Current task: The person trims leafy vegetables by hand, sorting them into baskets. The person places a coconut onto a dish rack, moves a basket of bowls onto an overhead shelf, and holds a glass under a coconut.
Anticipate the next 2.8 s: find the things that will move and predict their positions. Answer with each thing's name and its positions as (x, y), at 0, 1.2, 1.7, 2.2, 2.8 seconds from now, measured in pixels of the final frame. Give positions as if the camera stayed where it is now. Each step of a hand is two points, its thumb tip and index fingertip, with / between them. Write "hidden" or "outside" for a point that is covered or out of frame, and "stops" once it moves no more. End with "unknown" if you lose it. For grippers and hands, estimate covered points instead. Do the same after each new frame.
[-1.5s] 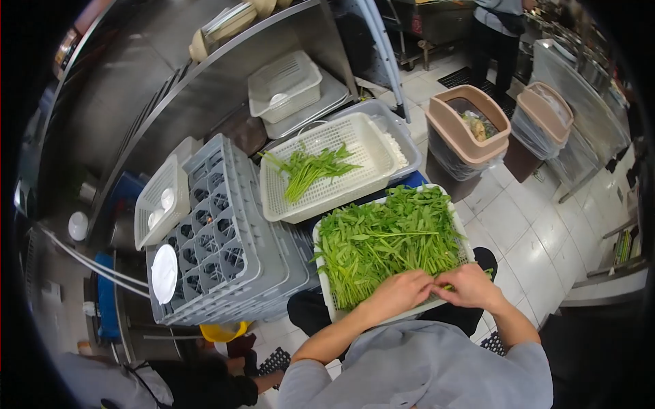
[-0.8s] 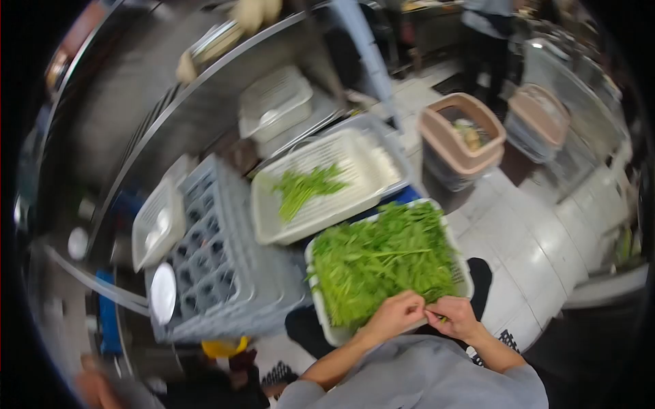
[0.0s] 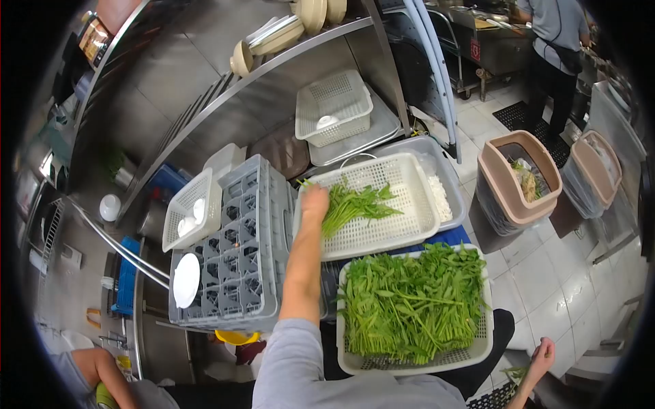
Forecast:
small bunch of trimmed greens: (353, 204) (354, 203) (356, 206) (355, 209) (340, 210)
small leafy sprig: (520, 371) (513, 356) (513, 354) (514, 363) (513, 354)
left hand: (326, 196)/(328, 190) (332, 216)/(325, 211) (351, 230)/(341, 226) (353, 236)/(342, 231) (346, 233)/(335, 233)
right hand: (545, 339)/(541, 341) (532, 324)/(527, 328) (531, 322)/(527, 325) (538, 329)/(533, 333) (533, 321)/(529, 324)

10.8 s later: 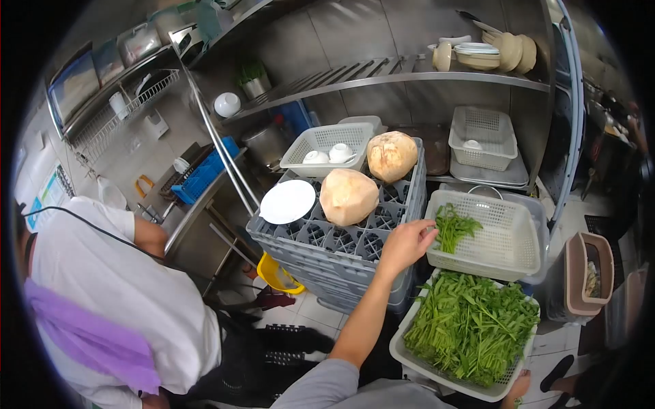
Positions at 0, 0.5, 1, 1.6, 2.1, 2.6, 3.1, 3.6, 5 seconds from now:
handful of long leafy stalks: hidden hidden hidden hidden (516, 306) (519, 334) (499, 334) (481, 376) (517, 382)
left hand: (435, 232)/(432, 223) (434, 232)/(425, 234) (438, 234)/(431, 232) (491, 315)/(493, 312) (503, 316)/(502, 312) (501, 319)/(507, 313) (491, 327)/(494, 322) (466, 371)/(469, 366) (499, 345)/(504, 338)
right hand: (523, 370)/(526, 373) (526, 371)/(529, 372) (522, 375)/(524, 375) (544, 384)/(545, 380) (549, 351)/(547, 347) (528, 325)/(525, 322) (498, 340)/(501, 332) (471, 378)/(476, 373) (547, 360)/(539, 362)

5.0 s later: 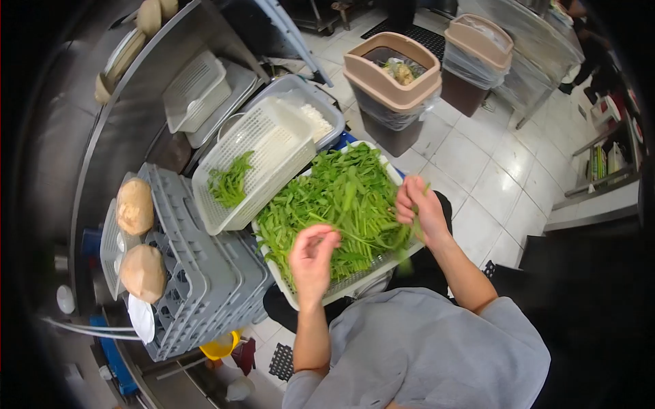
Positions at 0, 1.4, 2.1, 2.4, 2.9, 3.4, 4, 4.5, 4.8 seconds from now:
handful of long leafy stalks: (407, 230) (358, 227) (333, 221) (344, 214) (332, 206) (324, 204) (325, 214) (347, 207) (365, 204)
left hand: (333, 237)/(329, 228) (314, 240)/(310, 230) (292, 208)/(295, 203) (297, 212)/(303, 207) (307, 209)/(310, 210) (329, 221)/(312, 207) (316, 221)/(317, 219) (296, 222)/(297, 220) (276, 234)/(264, 233)
right hand: (413, 182)/(407, 192) (351, 238)/(350, 226) (325, 229)/(329, 217) (331, 216)/(331, 216) (325, 203)/(326, 200) (322, 206)/(325, 201) (335, 226)/(337, 217) (357, 219)/(360, 212) (367, 214)/(371, 209)

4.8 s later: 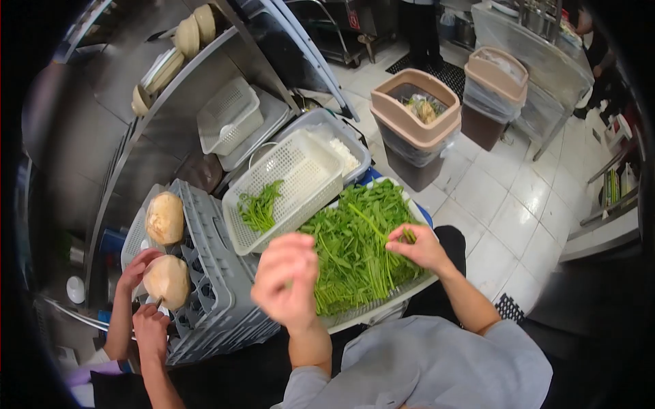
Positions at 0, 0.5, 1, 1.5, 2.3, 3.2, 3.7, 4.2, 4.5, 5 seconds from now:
handful of long leafy stalks: (387, 237) (414, 237) (364, 290) (371, 295) (394, 287) (386, 271) (343, 273) (306, 253) (222, 210) hidden
left hand: (315, 258)/(307, 256) (397, 221)/(396, 197) (349, 294)/(346, 290) (353, 302)/(348, 299) (333, 285)/(327, 273) (381, 287)/(379, 271) (348, 286)/(330, 263) (220, 300)/(219, 290) (190, 275)/(187, 275) (189, 277)/(191, 279)
right hand: (389, 246)/(392, 242) (400, 249)/(398, 240) (361, 294)/(359, 286) (366, 300)/(364, 292) (378, 279)/(377, 277) (390, 249)/(386, 250) (349, 222)/(341, 237) (313, 204)/(299, 227) (212, 174)/(212, 178) (261, 208)/(252, 204)

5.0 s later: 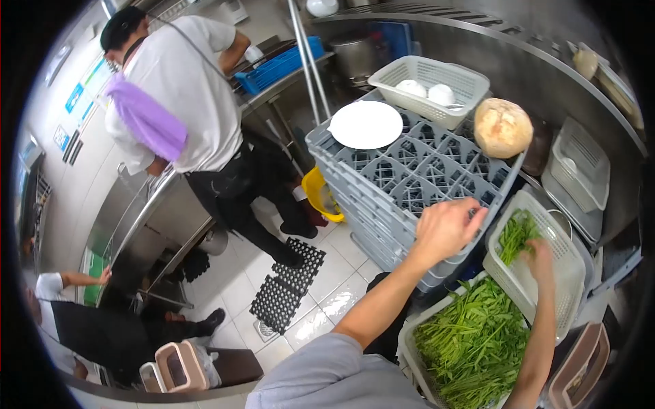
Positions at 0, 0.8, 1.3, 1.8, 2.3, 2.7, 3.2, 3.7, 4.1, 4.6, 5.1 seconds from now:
husked coconut with brown patches: (503, 128) (503, 128) (503, 128) (503, 128) (503, 128) (500, 129) (461, 169) (453, 192) (452, 194) (421, 150) (445, 154)
left hand: (483, 212)/(476, 210) (483, 219)/(475, 215) (477, 198)/(469, 194) (476, 197)/(465, 195) (479, 212)/(473, 209) (480, 213)/(473, 212) (451, 192)/(445, 177) (441, 172)/(431, 152) (447, 215)/(425, 155) (418, 177)/(397, 127) (437, 178)/(418, 128)
right hand: (527, 252)/(531, 241) (522, 281)/(525, 269) (460, 265)/(470, 245) (448, 251)/(467, 239) (504, 167)/(509, 166) (504, 110)/(528, 112) (494, 155)/(500, 139) (435, 229)/(490, 186) (444, 239)/(486, 186) (433, 162)/(448, 132) (439, 157)/(465, 133)

